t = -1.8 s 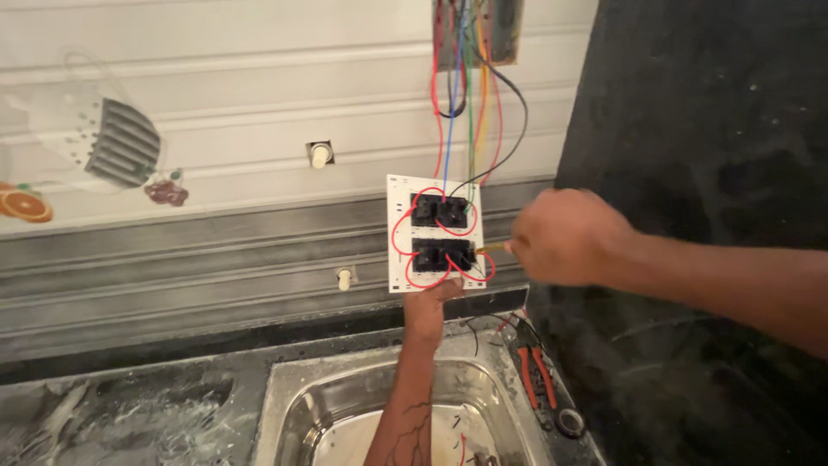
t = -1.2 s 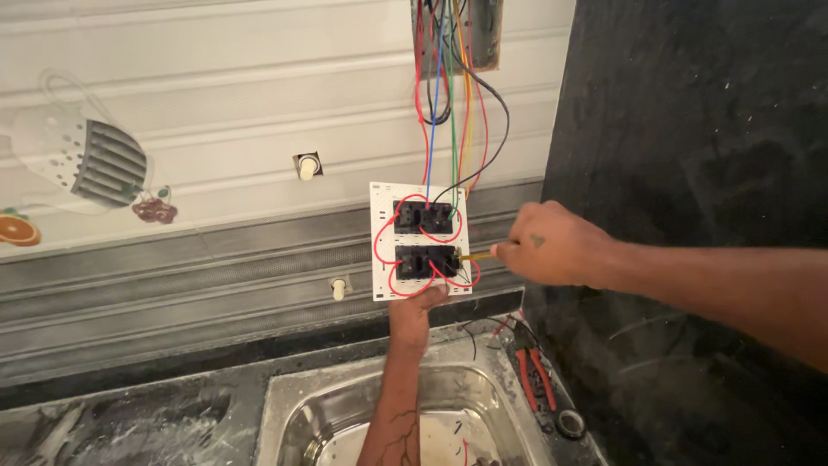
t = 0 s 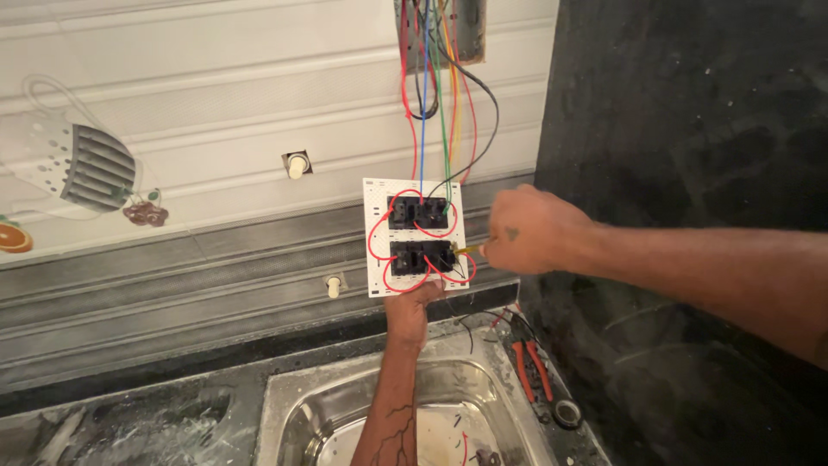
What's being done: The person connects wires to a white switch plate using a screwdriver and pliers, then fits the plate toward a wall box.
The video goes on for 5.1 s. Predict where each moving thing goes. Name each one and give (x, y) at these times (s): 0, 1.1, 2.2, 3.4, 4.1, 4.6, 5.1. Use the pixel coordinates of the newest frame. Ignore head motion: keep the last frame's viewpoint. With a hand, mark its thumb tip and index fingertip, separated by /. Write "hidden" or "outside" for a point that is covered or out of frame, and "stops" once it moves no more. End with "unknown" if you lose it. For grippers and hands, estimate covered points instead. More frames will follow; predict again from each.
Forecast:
white switch plate: (415, 237) (434, 238) (428, 238) stops
yellow screwdriver: (480, 247) (482, 174) (464, 195) (458, 189) (461, 190) (450, 188) (455, 189)
left hand: (438, 284)/(425, 254) (457, 284)/(452, 252) (452, 286)/(443, 254) (451, 284)/(446, 258) (449, 288)/(441, 256) stops
right hand: (482, 249)/(497, 245) (496, 175)/(488, 169) (484, 198)/(468, 191) (487, 187)/(462, 185) (501, 197)/(513, 192) (463, 178)/(482, 166) (465, 183)/(482, 170)

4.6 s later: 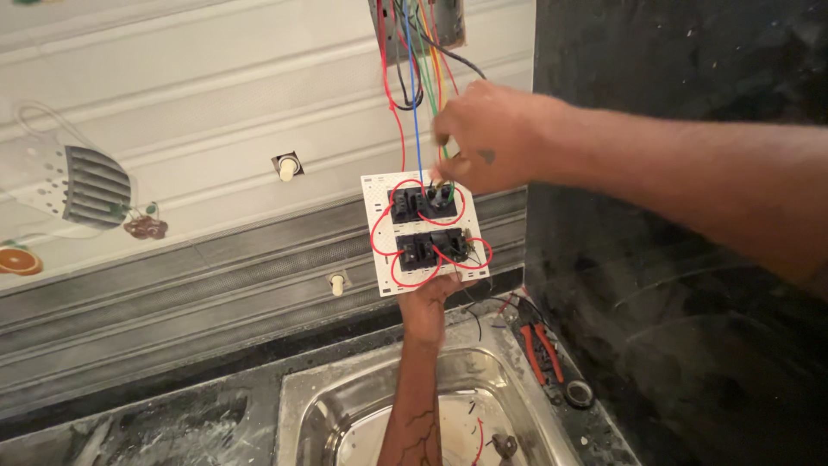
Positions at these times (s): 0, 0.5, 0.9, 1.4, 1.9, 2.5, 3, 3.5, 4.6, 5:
white switch plate: (424, 230) (422, 230) (422, 232) (422, 231) (422, 231) (423, 231) (422, 231) (421, 230) (415, 228) (454, 218)
yellow screwdriver: (441, 177) (446, 178) (451, 167) (454, 168) (454, 163) (452, 171) (454, 179) (452, 223) (448, 230) (455, 237)
left hand: (452, 279)/(438, 240) (450, 277)/(441, 243) (450, 276)/(438, 245) (449, 278)/(439, 247) (450, 279)/(443, 247) (451, 277)/(442, 248) (450, 276)/(438, 244) (448, 272)/(437, 247) (436, 273)/(424, 251) (452, 256)/(449, 238)
right hand: (453, 166)/(472, 153) (456, 171)/(472, 156) (448, 178)/(457, 154) (453, 176)/(448, 162) (455, 172)/(457, 152) (461, 161)/(474, 154) (476, 177)/(471, 171) (469, 254)/(476, 248) (440, 254)/(447, 258) (447, 262)/(469, 252)

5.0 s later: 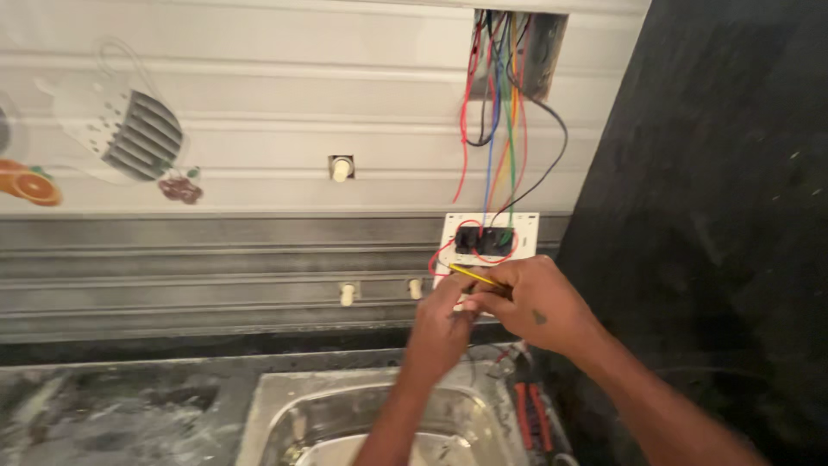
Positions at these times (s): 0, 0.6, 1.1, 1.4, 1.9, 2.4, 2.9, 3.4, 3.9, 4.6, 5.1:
white switch plate: (486, 259) (469, 265) (482, 269) (473, 264) (480, 260) (506, 260) (480, 261) (483, 261) (473, 260) (465, 257) (482, 262)
yellow screwdriver: (484, 278) (511, 194) (543, 178) (540, 262) (537, 285) (554, 299) (572, 289) (547, 295) (550, 301) (500, 326) (527, 304)
long black wire: (565, 140) (565, 141) (582, 135) (542, 152) (519, 157) (515, 166) (497, 171) (505, 168) (502, 169) (496, 165) (502, 171)
left hand: (476, 296)/(475, 277) (490, 276)/(503, 281) (490, 269)/(502, 275) (487, 260)/(500, 259) (497, 264)/(506, 271) (508, 262)/(521, 274) (483, 264)/(495, 273) (491, 265)/(503, 273) (486, 263)/(498, 273) (469, 257)/(481, 265) (474, 261)/(487, 262)
right hand: (471, 302)/(494, 296) (482, 216)/(489, 227) (527, 172)/(519, 190) (509, 276)/(503, 276) (507, 293)/(507, 292) (534, 284)/(527, 281) (533, 283)/(525, 277) (507, 295)/(506, 290) (514, 313)/(525, 288) (506, 325)/(503, 316) (506, 292)/(513, 283)

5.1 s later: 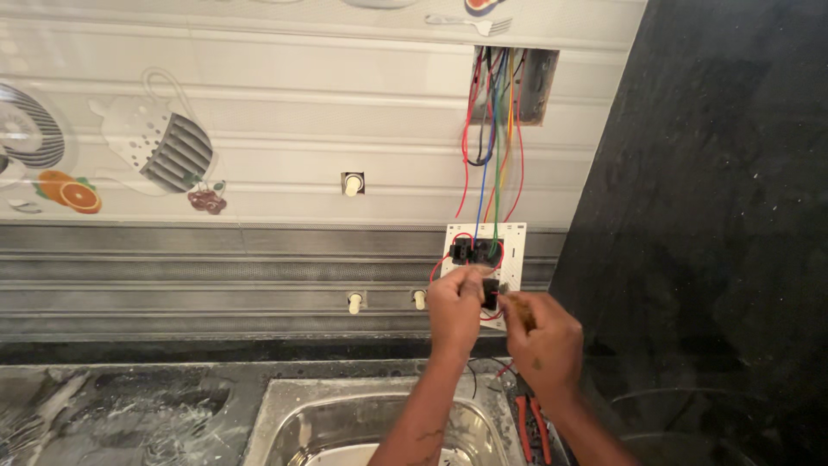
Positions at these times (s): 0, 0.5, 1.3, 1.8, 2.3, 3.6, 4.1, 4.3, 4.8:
yellow screwdriver: (524, 315) (514, 330) (532, 325) (536, 318) (545, 315) (529, 320) (564, 309) (538, 329) (551, 324)
left hand: (476, 274)/(488, 275) (505, 282)/(503, 273) (502, 300)/(517, 284) (497, 297)/(509, 283) (492, 295)/(509, 280) (495, 290)/(504, 283) (497, 290)/(505, 283) (502, 290)/(506, 283) (494, 295)/(505, 282)
right hand: (504, 302)/(511, 295) (513, 314)/(516, 298) (534, 302)/(535, 291) (522, 309)/(525, 292) (519, 299)/(523, 287) (523, 306)/(521, 287) (523, 300)/(524, 295) (518, 307)/(529, 289) (538, 299)/(530, 295)

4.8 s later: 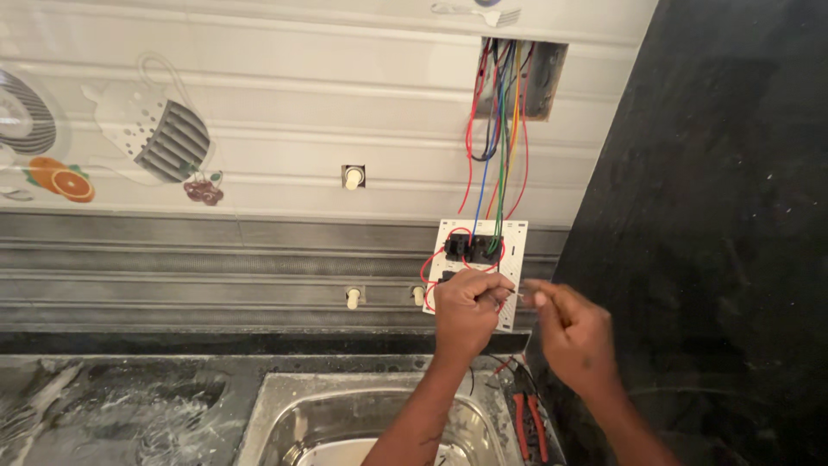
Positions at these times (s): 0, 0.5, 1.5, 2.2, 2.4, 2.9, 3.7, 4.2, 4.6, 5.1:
white switch plate: (476, 273) (480, 274) (469, 271) (468, 269) (481, 274) (469, 270) (489, 269) (479, 272) (457, 269) (455, 267)
yellow screwdriver: (552, 323) (564, 318) (547, 333) (540, 338) (540, 338) (540, 339) (561, 311) (584, 325) (587, 311) (542, 266)
long black wire: (505, 184) (508, 184) (506, 182) (508, 181) (510, 183) (507, 182) (508, 188) (519, 204) (518, 189) (518, 189)
left hand: (494, 292)/(506, 280) (505, 289)/(509, 281) (508, 288)/(511, 281) (509, 287)/(513, 280) (508, 289)/(514, 286) (506, 289)/(513, 281) (470, 311)/(434, 305) (484, 295)/(494, 276) (481, 305)/(472, 279) (470, 296)/(463, 277)
right hand: (539, 297)/(530, 293) (536, 291)/(526, 309) (534, 303)/(535, 290) (529, 307)/(533, 292) (534, 291)/(530, 302) (537, 309)/(535, 285) (524, 297)/(522, 313) (555, 298)/(546, 313) (579, 294)/(571, 284) (546, 285)/(544, 257)

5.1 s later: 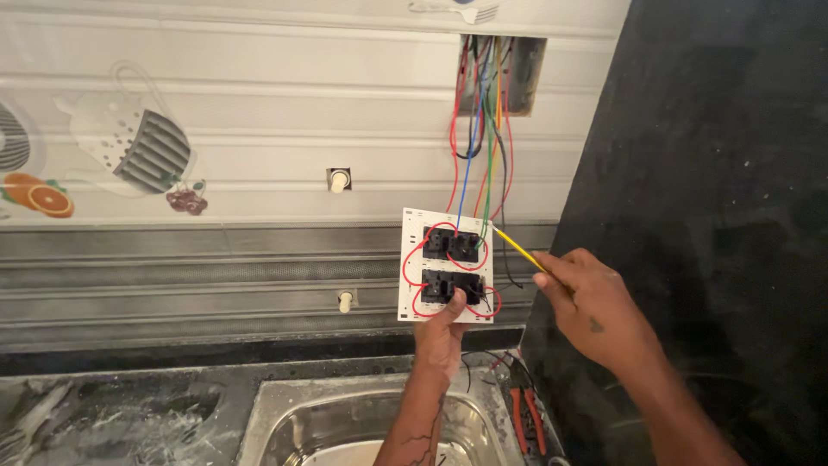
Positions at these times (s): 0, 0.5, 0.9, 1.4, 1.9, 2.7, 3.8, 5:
yellow screwdriver: (532, 260) (526, 257) (525, 254) (523, 251) (520, 237) (512, 243) (503, 185) (486, 192)
long black wire: (505, 188) (505, 188) (505, 188) (505, 188) (505, 188) (501, 180) (548, 136) (538, 127)
right hand: (537, 279)/(533, 252) (515, 262)/(527, 246) (513, 258)/(526, 244) (510, 256)/(521, 240) (494, 232)/(508, 205) (495, 271)/(498, 270) (481, 198)/(493, 208) (480, 207)/(494, 202)

